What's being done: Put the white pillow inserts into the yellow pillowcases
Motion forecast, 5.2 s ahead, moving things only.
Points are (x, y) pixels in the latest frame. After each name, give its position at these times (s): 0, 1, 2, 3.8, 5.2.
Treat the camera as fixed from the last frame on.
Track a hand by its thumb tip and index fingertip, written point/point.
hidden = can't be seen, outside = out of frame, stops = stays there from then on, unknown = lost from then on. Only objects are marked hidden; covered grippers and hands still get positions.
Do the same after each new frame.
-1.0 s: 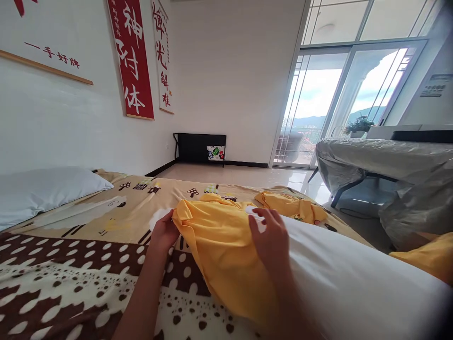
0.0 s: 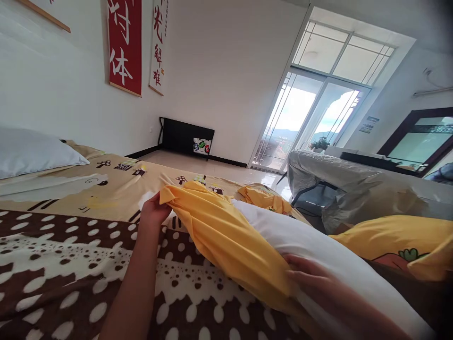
white pillow insert: (329, 264) (314, 258) (315, 258) (317, 259) (318, 264)
left hand: (163, 194)/(167, 188) (169, 199)/(164, 201) (176, 191)/(178, 196) (166, 199)/(165, 200) (160, 196)/(155, 204)
right hand: (285, 268)/(273, 259) (249, 211)/(249, 212) (248, 220)/(251, 223) (275, 255)/(267, 251) (248, 220)/(251, 221)

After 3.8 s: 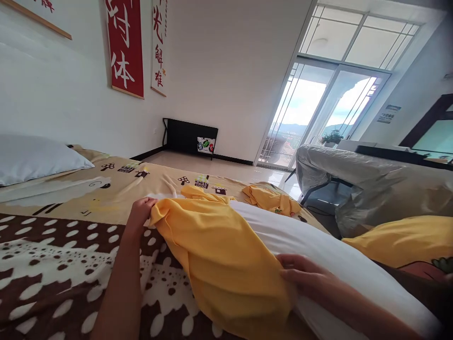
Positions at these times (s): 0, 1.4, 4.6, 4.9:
left hand: (161, 203)/(160, 203) (155, 199)/(150, 208) unknown
right hand: (278, 267)/(270, 260) (248, 225)/(253, 226) stops

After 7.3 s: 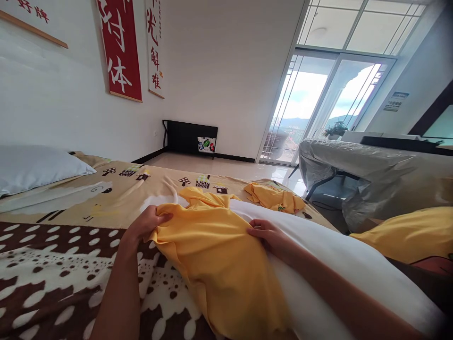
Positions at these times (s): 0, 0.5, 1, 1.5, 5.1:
yellow pillowcase: (223, 257) (223, 257) (220, 259) (211, 256) (243, 228)
white pillow insert: (336, 274) (337, 274) (338, 273) (341, 265) (341, 265)
left hand: (177, 217)/(173, 215) (177, 217)/(174, 214) (170, 198)/(168, 204) (164, 196)/(164, 200) (232, 222)/(234, 224)
right hand: (245, 229)/(249, 232) (245, 229)/(248, 232) (245, 230)/(249, 232) (266, 298)/(252, 278) (274, 229)/(268, 225)

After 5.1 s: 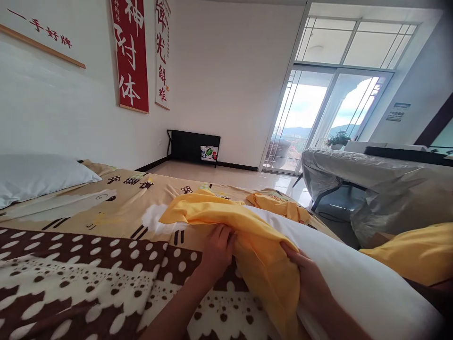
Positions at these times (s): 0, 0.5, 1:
yellow pillowcase: (244, 241) (246, 238) (234, 244)
left hand: (234, 234)/(235, 236) (256, 269)/(261, 272) (186, 209)/(180, 210)
right hand: (276, 243)/(270, 238) (283, 232)/(277, 228) (274, 250)/(270, 249)

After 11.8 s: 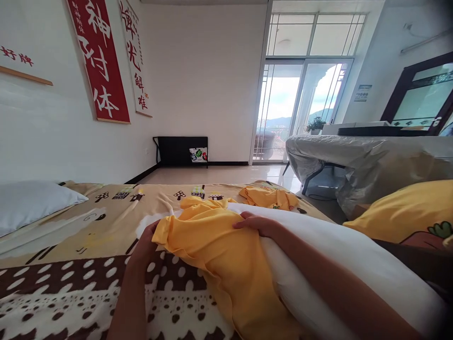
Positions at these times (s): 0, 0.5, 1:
white pillow insert: (329, 269) (336, 275) (335, 276)
left hand: (171, 231)/(170, 222) (165, 224)/(166, 221) unknown
right hand: (232, 223)/(236, 220) (236, 212)/(238, 214) (234, 234)/(233, 232)

